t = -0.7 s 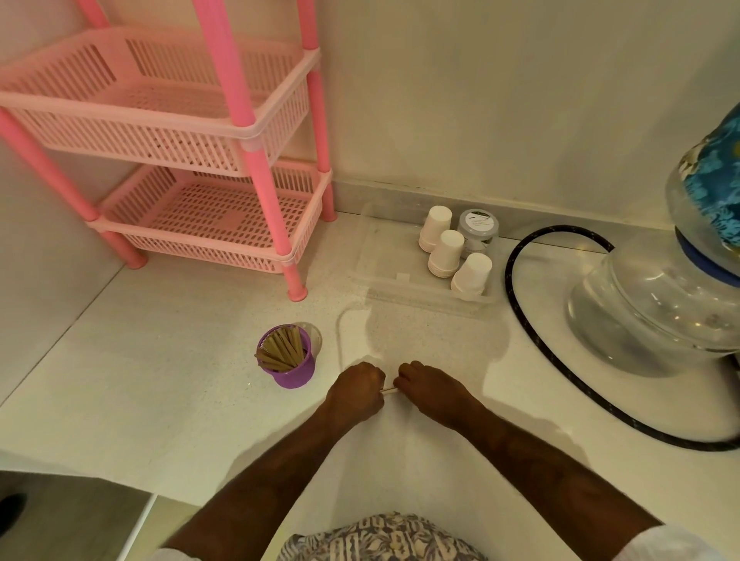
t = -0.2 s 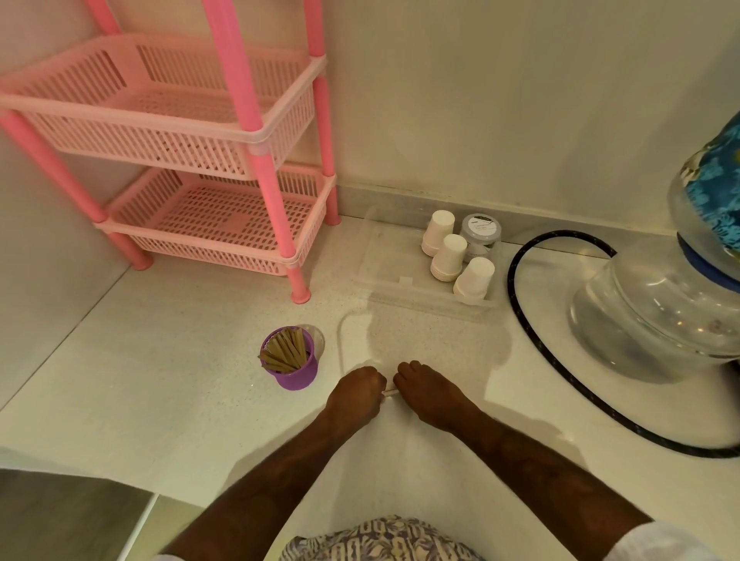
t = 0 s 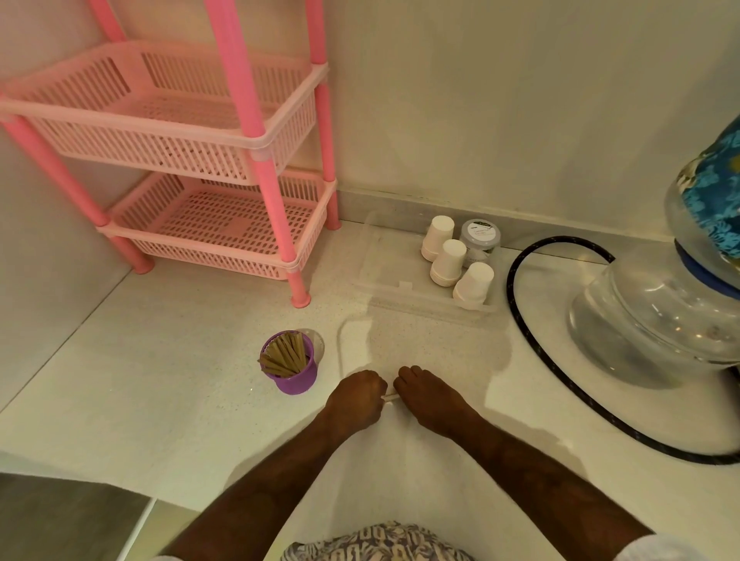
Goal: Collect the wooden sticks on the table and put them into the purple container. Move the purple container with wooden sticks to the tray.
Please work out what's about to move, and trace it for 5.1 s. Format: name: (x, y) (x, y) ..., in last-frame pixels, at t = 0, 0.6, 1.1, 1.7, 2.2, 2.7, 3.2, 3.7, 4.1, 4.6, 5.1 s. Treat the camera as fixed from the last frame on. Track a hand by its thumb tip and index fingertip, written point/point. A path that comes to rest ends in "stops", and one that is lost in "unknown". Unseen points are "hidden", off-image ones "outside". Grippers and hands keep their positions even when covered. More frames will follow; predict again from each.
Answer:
purple cup of wooden sticks: (290, 362) (290, 362) (290, 362) (290, 362) (293, 356) (287, 361) (314, 342) (367, 333) (391, 334) stops
bundle of wooden sticks: (391, 398) (380, 369) (366, 328) (341, 318) (317, 314) (294, 347) hidden hidden hidden hidden hidden
left hand: (382, 394)/(379, 391) (369, 373)/(369, 377) (352, 352)/(358, 354) (332, 341)/(331, 348) (316, 365)/(268, 335) (308, 370)/(261, 336) (338, 353)/(289, 312) (393, 351)/(344, 297) (415, 350)/(372, 297) (422, 353)/(383, 301) (424, 347)/(380, 294)
right hand: (419, 407)/(407, 400) (397, 362)/(385, 360) (391, 317)/(392, 306) (338, 312)/(334, 308) (314, 305)/(310, 301) (288, 338)/(290, 326) (327, 316)/(324, 301) (418, 318)/(418, 300) (456, 339)/(456, 323) (460, 336)/(462, 319) (459, 331)/(459, 315)

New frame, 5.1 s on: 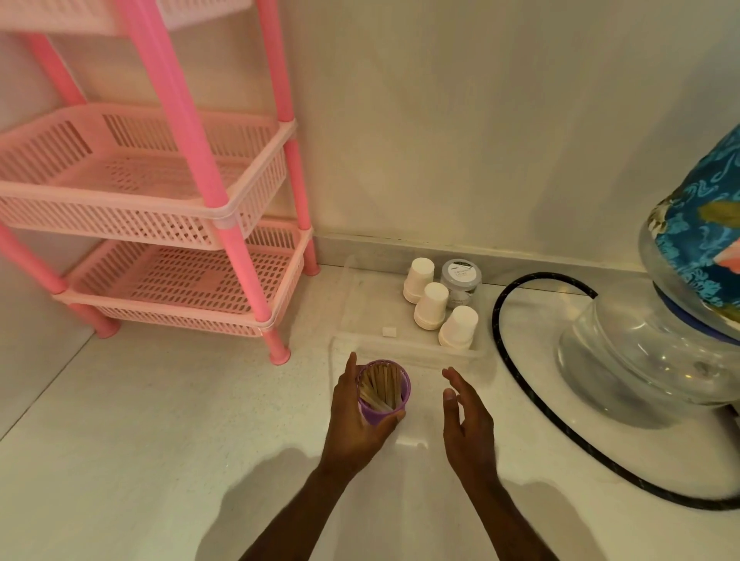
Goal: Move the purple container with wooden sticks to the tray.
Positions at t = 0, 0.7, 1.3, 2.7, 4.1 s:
purple cup of wooden sticks: (382, 392) (388, 381) (384, 376) (381, 384) (392, 337)
left hand: (413, 411)/(362, 353) (417, 399)/(361, 345) (415, 398)/(362, 342) (406, 406)/(374, 359) (421, 355)/(371, 298)
right hand: (448, 391)/(447, 370) (455, 383)/(452, 362) (451, 385)/(448, 365) (404, 387)/(404, 382) (397, 300)/(402, 283)

